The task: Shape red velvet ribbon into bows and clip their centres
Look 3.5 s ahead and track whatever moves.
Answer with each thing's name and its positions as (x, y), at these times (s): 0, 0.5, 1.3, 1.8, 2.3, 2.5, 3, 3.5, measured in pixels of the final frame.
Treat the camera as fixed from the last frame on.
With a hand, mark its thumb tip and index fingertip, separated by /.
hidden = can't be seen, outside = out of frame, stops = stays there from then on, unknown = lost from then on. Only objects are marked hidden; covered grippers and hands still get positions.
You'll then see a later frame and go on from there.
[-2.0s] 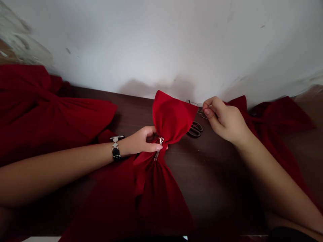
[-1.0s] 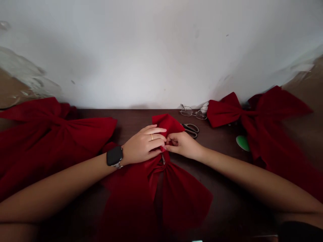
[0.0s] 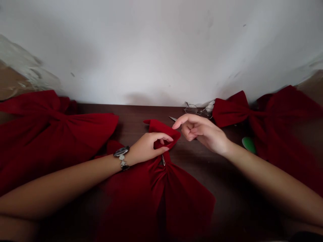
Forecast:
black-handled scissors: (174, 120) (174, 120) (174, 120) (174, 120) (174, 120) (174, 120) (174, 120) (192, 129)
sewing needle with thread: hidden hidden hidden (176, 103) (171, 113) (169, 116) (165, 125) (165, 125)
right hand: (189, 133)/(175, 129) (186, 97)/(176, 77) (194, 84)/(195, 68) (182, 104)/(181, 99) (171, 118)/(171, 119) (170, 121)/(170, 120) (194, 103)/(193, 103) (197, 134)/(200, 133)

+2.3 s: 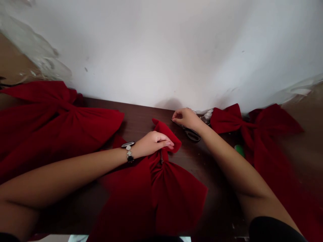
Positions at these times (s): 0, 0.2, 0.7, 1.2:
sewing needle with thread: (180, 114) (178, 117) (173, 124) (173, 124)
right hand: (173, 120)/(173, 121) (172, 123)/(172, 123) (197, 108)/(196, 108) (196, 137)/(199, 137)

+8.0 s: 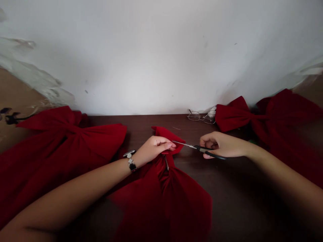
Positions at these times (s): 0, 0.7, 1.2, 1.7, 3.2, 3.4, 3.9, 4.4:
black-handled scissors: (200, 149) (196, 149) (192, 150) (190, 150) (188, 150) (200, 152) (203, 130) (203, 130)
right hand: (201, 159)/(205, 153) (196, 158)/(201, 155) (191, 160)/(197, 156) (190, 158)/(198, 155) (187, 159)/(197, 153) (203, 164)/(206, 155) (206, 136)/(207, 130) (183, 129)/(181, 128)

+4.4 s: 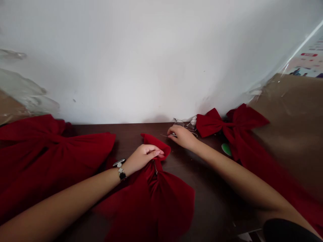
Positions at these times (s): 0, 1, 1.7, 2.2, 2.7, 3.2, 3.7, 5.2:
red velvet bow with metal clip: (155, 173) (156, 173) (156, 173) (157, 172) (156, 172) (154, 168) stops
sewing needle with thread: (164, 136) (199, 110) hidden hidden hidden hidden hidden hidden
left hand: (162, 151)/(164, 155) (162, 152)/(164, 155) (162, 151)/(164, 155) (162, 151)/(164, 155) (163, 151)/(164, 155) (157, 144)/(158, 147) (155, 148)/(156, 137) (156, 148)/(156, 134)
right hand: (170, 136)/(169, 136) (201, 99)/(202, 100) (229, 121)/(231, 124) unknown

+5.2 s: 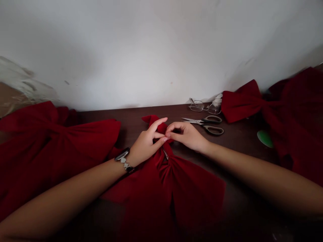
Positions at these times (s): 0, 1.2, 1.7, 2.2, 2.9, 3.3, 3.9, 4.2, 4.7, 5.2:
left hand: (167, 138)/(166, 119) (168, 136)/(166, 137) stops
right hand: (166, 134)/(167, 136) (166, 130)/(167, 131) (165, 134)/(167, 135) (168, 130)/(169, 133) (168, 130)/(171, 133) (169, 129)/(171, 132) (167, 131)/(165, 125) (170, 128)/(169, 125) (171, 145)/(167, 138) (168, 140)/(169, 142)

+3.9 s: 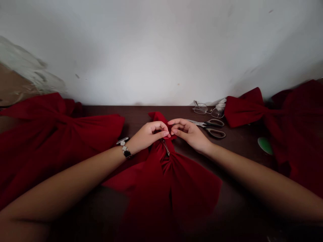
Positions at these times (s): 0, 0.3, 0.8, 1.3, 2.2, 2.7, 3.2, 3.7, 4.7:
right hand: (171, 130)/(169, 124) (174, 128)/(173, 125) (174, 144)/(170, 137) (171, 139)/(172, 141) (168, 137)/(173, 133) (170, 139)/(171, 134) (170, 137)/(174, 135) (171, 137)/(176, 136) (174, 132)/(174, 132)

